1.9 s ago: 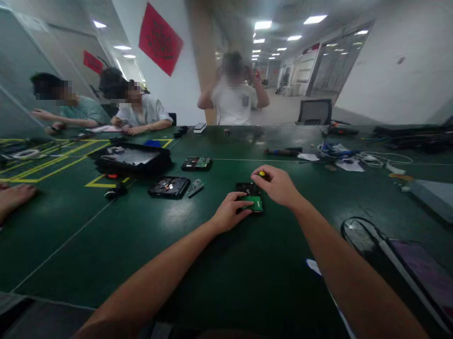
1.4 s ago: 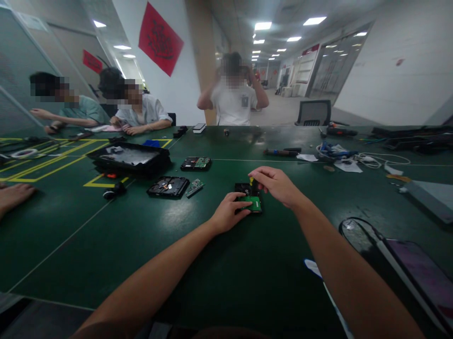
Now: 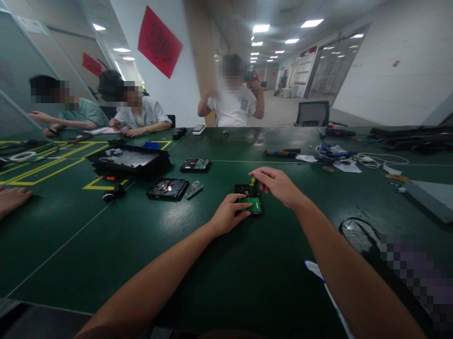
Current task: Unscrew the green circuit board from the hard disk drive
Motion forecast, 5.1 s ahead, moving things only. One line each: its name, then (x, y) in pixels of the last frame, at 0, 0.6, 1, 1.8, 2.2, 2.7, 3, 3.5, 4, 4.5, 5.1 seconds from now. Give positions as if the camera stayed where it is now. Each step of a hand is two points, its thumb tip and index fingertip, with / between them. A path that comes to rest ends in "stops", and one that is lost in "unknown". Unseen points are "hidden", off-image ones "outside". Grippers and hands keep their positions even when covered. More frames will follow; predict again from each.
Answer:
black and yellow screwdriver: (254, 186) (253, 185) (255, 186) (255, 184) (255, 187) (256, 180) (282, 164) (279, 187) (277, 186) hidden hidden
right hand: (254, 173)/(250, 176) (255, 172)/(248, 176) (255, 173)/(252, 178) (252, 174)/(248, 180) (251, 174)/(252, 178) (249, 180)/(251, 177) (274, 162)/(277, 164) (275, 189)/(277, 188) (272, 188)/(275, 186) (274, 189)/(273, 189) (274, 189)/(273, 189)

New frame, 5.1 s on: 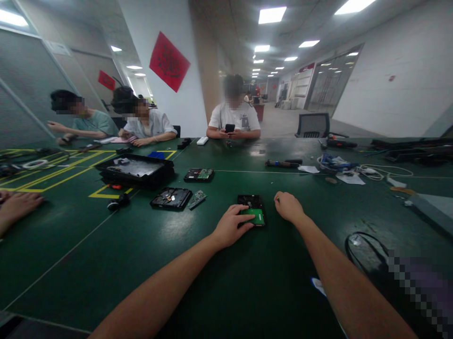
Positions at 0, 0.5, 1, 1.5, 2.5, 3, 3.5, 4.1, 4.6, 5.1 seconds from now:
black and yellow screwdriver: hidden (268, 187) (262, 190) (260, 190) (263, 191) (255, 196) (255, 196) (255, 196) (258, 197) (257, 199)
right hand: (277, 201)/(275, 201) (265, 183)/(265, 180) (258, 188)/(257, 183) (256, 189)/(255, 185) (257, 187)/(261, 187) (255, 187)/(250, 186) (257, 184)/(250, 187) (258, 182)/(250, 184) (257, 183)/(252, 189) (256, 186)/(257, 191)

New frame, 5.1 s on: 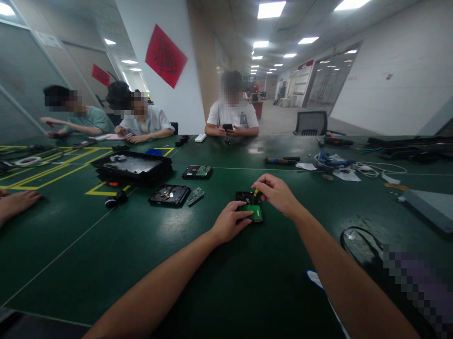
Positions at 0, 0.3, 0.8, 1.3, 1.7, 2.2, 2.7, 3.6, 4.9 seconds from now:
right hand: (255, 182)/(255, 187) (256, 179)/(248, 181) (256, 179)/(251, 184) (256, 180)/(258, 183) (257, 179)/(250, 179) (258, 177)/(252, 182) (256, 179)/(255, 182) (259, 177)/(252, 180) (258, 177)/(251, 180)

